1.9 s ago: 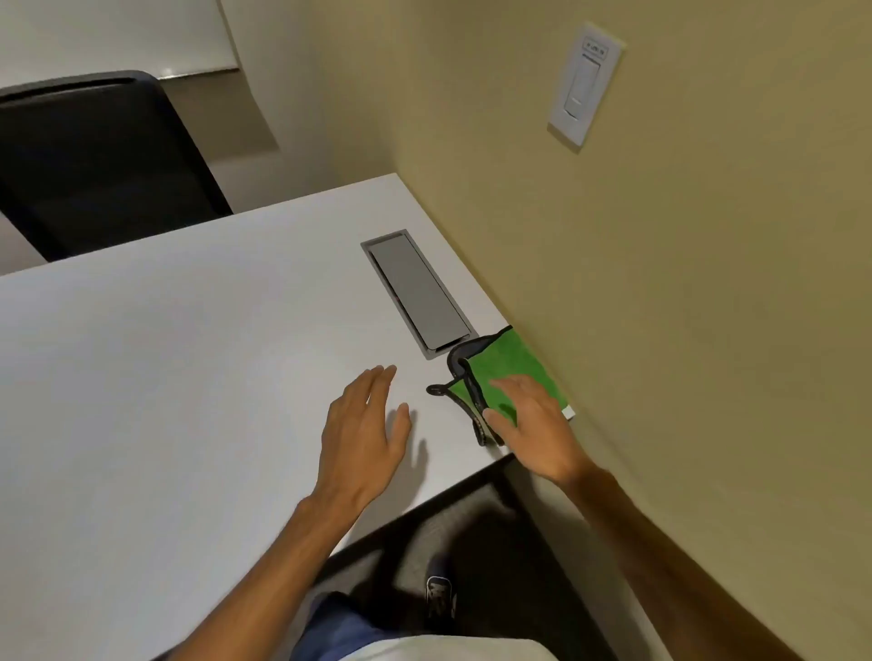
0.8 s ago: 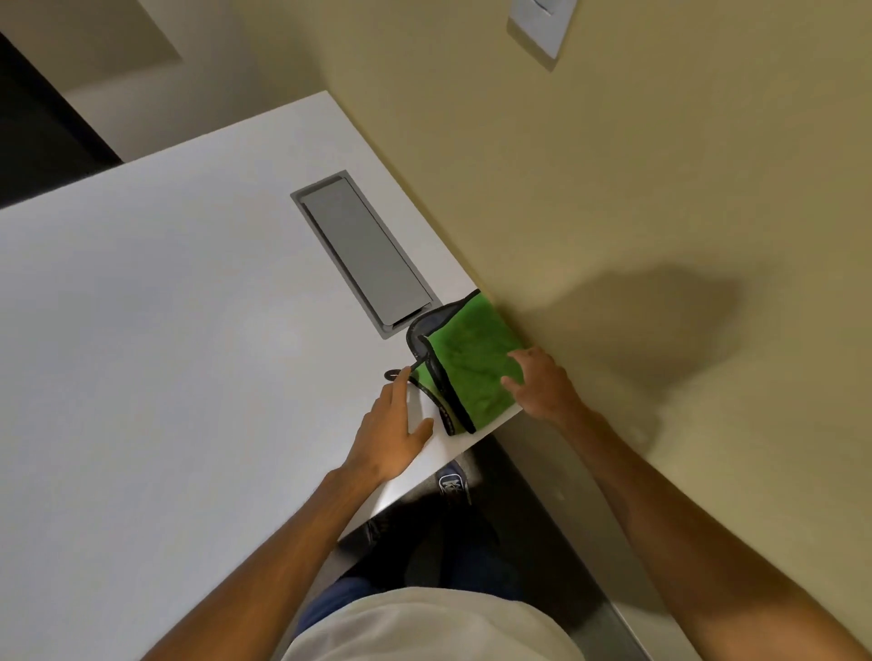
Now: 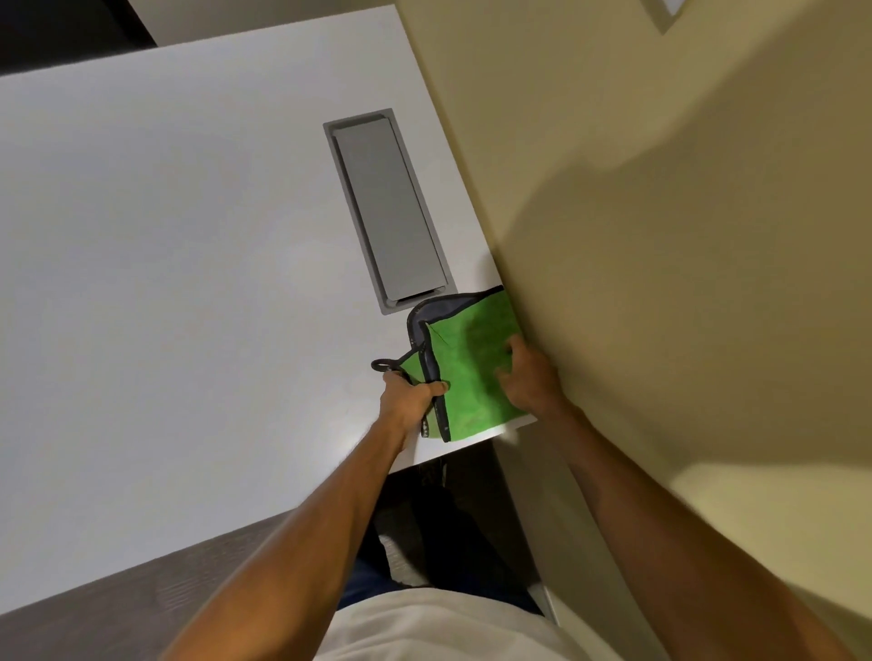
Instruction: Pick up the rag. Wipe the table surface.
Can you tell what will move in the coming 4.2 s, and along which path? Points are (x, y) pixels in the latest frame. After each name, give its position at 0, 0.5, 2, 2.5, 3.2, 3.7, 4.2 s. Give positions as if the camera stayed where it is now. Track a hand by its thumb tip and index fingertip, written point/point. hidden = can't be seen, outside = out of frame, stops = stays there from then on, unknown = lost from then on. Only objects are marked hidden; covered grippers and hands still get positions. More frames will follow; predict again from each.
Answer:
green rag with black trim: (463, 363) (448, 373) outside outside outside outside outside
left hand: (447, 388)/(424, 382) (408, 389)/(406, 383) outside outside outside outside outside
right hand: (501, 372)/(509, 352) (493, 381)/(476, 348) (17, 534)/outside outside outside outside outside

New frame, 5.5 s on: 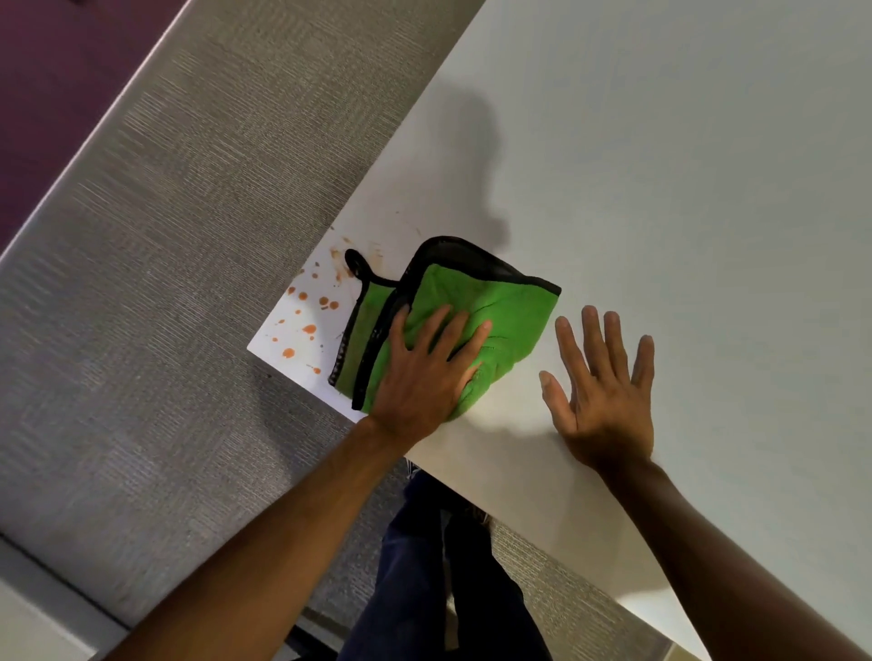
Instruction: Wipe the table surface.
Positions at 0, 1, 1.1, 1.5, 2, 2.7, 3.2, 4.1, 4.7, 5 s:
green rag with black trim: (439, 322) (392, 229) (377, 238) (320, 327) (339, 307) (341, 320) (336, 300) (301, 314) (303, 319) (350, 216)
left hand: (473, 361)/(478, 320) (424, 229)/(408, 214) (409, 240)/(390, 222) (350, 325)/(323, 308) (395, 299)/(390, 278) (398, 323)/(391, 312) (383, 275)/(377, 271) (339, 298)/(328, 293) (345, 282)/(334, 282) (391, 187)/(374, 187)
right hand: (553, 374)/(575, 322) (554, 373)/(579, 320) (554, 376)/(577, 320) (556, 377)/(577, 322) (556, 373)/(576, 321) (556, 376)/(576, 322) (555, 374)/(573, 321) (542, 371)/(563, 315) (449, 284)/(465, 230) (449, 283)/(467, 228)

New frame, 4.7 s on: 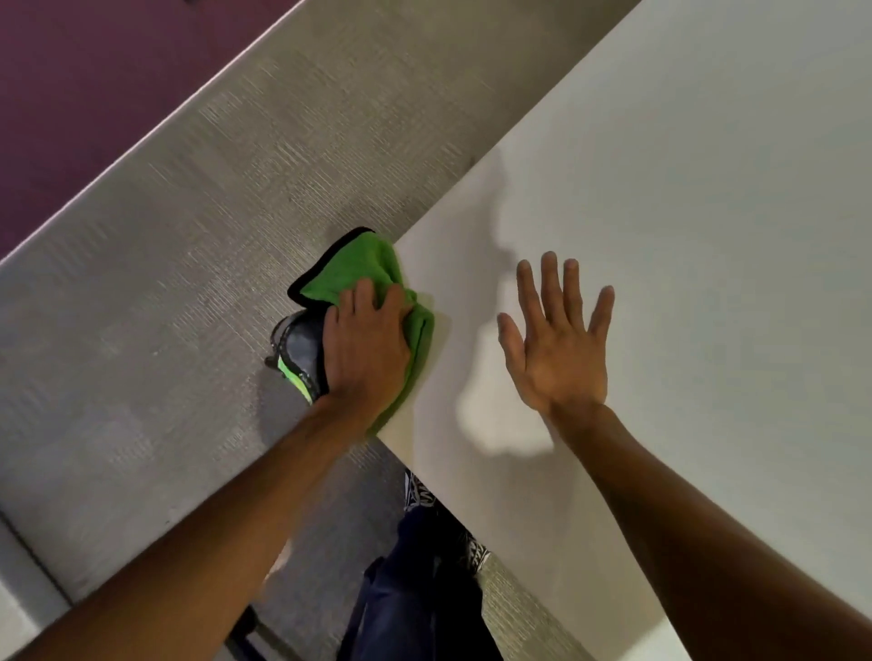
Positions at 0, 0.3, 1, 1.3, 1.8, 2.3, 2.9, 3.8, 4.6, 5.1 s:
green rag with black trim: (356, 327) (421, 232) (359, 320) (360, 317) (405, 272) (367, 306) (402, 378) (409, 379) (446, 248) (417, 395)
left hand: (406, 298)/(393, 295) (470, 211)/(451, 209) (423, 346)/(392, 306) (393, 321)/(387, 289) (425, 265)/(414, 243) (400, 293)/(390, 276) (445, 423)/(440, 402) (453, 411)/(450, 382) (478, 255)/(470, 233) (462, 408)/(455, 379)
right hand: (512, 318)/(537, 267) (510, 317)/(539, 265) (513, 318)/(541, 264) (514, 318)/(541, 264) (514, 317)/(539, 264) (515, 317)/(543, 263) (534, 316)/(544, 265) (551, 318)/(567, 268) stops

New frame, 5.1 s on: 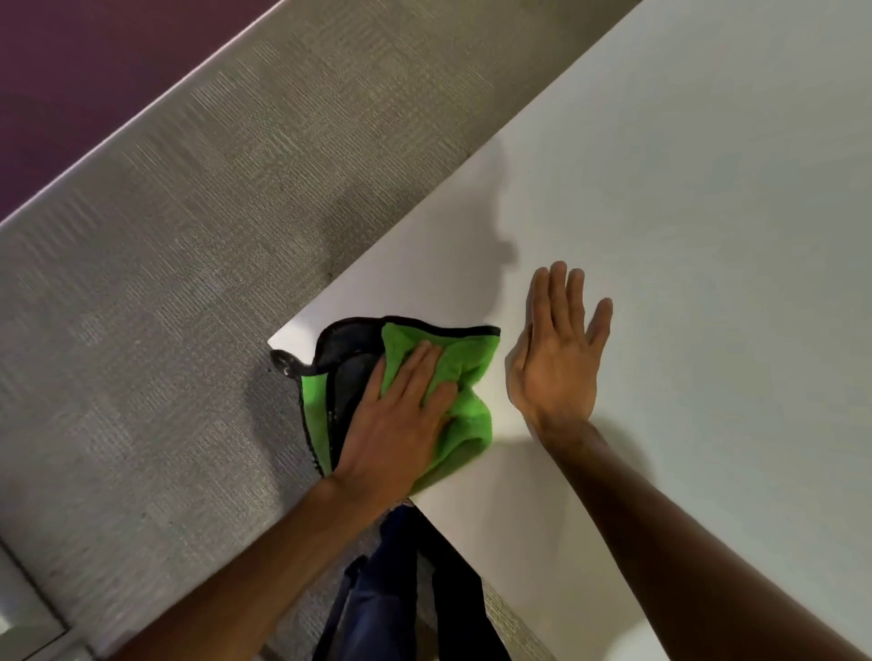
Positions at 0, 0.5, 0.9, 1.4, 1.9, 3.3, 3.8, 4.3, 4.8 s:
green rag with black trim: (398, 398) (414, 253) (379, 312) (429, 232) (394, 298) (410, 353) (312, 384) (273, 489) (339, 501)
left hand: (443, 413)/(437, 382) (465, 233)/(448, 217) (414, 285)/(401, 267) (470, 220)/(456, 201) (444, 269)/(434, 251) (447, 324)/(435, 303) (274, 346)/(267, 336) (224, 470)/(221, 457) (301, 469)/(301, 466)
right hand: (537, 327)/(556, 274) (537, 328)/(554, 274) (536, 331)/(557, 276) (530, 332)/(555, 276) (552, 333)/(557, 281) (634, 372)/(624, 321) (556, 352)/(547, 311) (403, 317)/(394, 276) (403, 309)/(393, 268)

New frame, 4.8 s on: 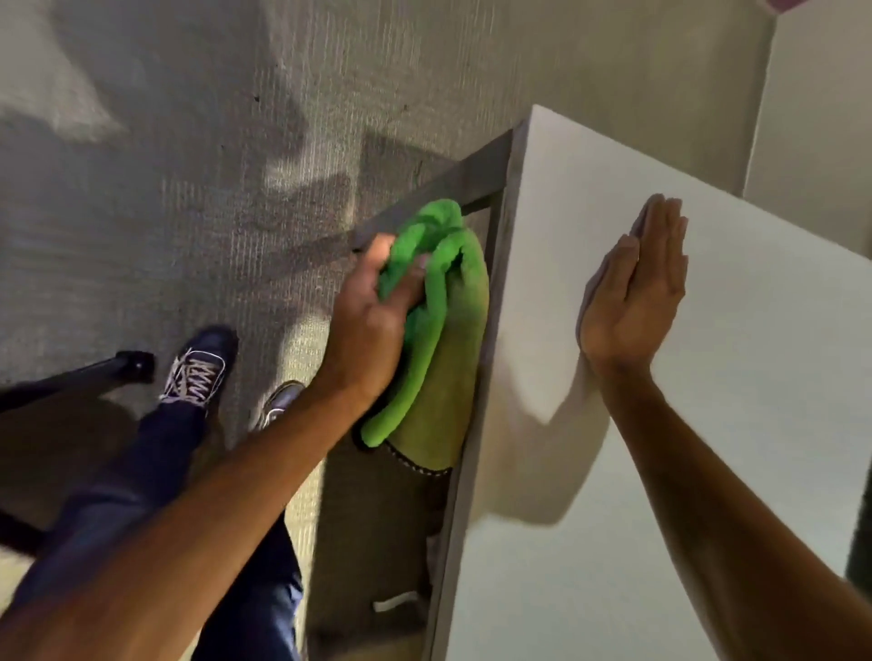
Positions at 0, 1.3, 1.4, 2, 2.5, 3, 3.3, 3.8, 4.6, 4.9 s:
green rag with black trim: (431, 331) (522, 180) (517, 249) (525, 216) (507, 310) (506, 311) (531, 184) (508, 96) (594, 148) (612, 152)
left hand: (427, 257)/(434, 255) (541, 171)/(520, 154) (530, 240)/(506, 223) (558, 182)/(522, 174) (530, 307)/(492, 301) (549, 295)/(503, 284) (577, 139)/(533, 124) outside (621, 239)/(626, 172) (673, 170)/(657, 139)
right hand: (640, 244)/(670, 205) (641, 248)/(669, 207) (642, 248)/(670, 207) (643, 248)/(671, 206) (642, 246)/(671, 206) (644, 247)/(672, 207) (640, 249)/(671, 210) (643, 234)/(688, 209) (639, 273)/(681, 233) (642, 269)/(683, 233)

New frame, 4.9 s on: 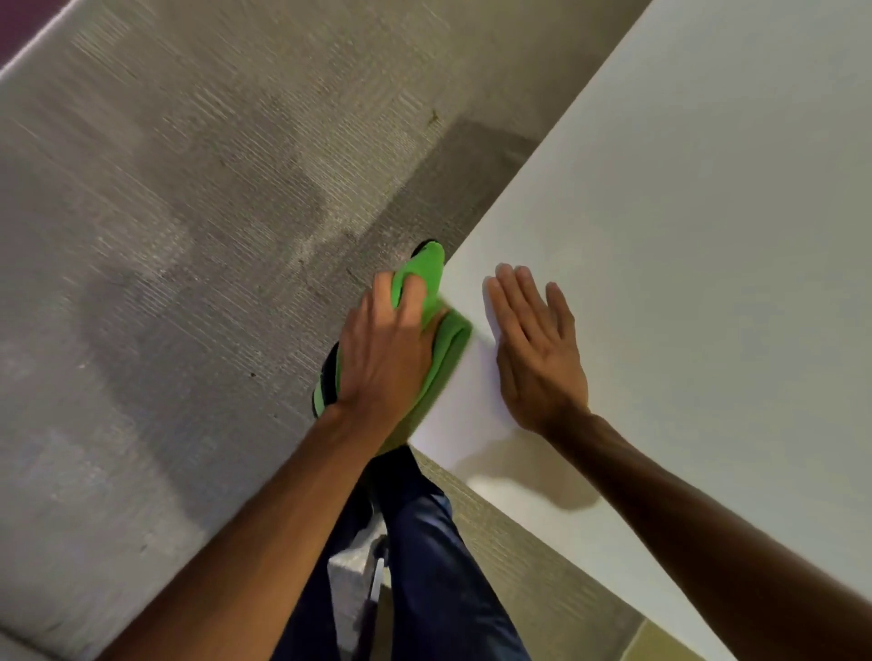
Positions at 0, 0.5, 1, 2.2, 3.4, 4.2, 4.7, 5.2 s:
green rag with black trim: (402, 354) (297, 300) (325, 274) (470, 226) (462, 255) (451, 350) (452, 357) (517, 401)
left hand: (442, 303)/(413, 295) (294, 218)/(284, 237) (334, 216)/(339, 227) (482, 207)/(474, 189) (474, 247)/(460, 224) (505, 388)/(532, 344) (463, 395)/(501, 340) (490, 321)/(515, 292)
right hand: (508, 333)/(502, 279) (518, 301)/(558, 265) (514, 297)/(554, 262) (516, 297)/(556, 262) (516, 299)/(557, 263) (511, 407)/(503, 396) (489, 425)/(487, 445) (554, 480)/(565, 494)

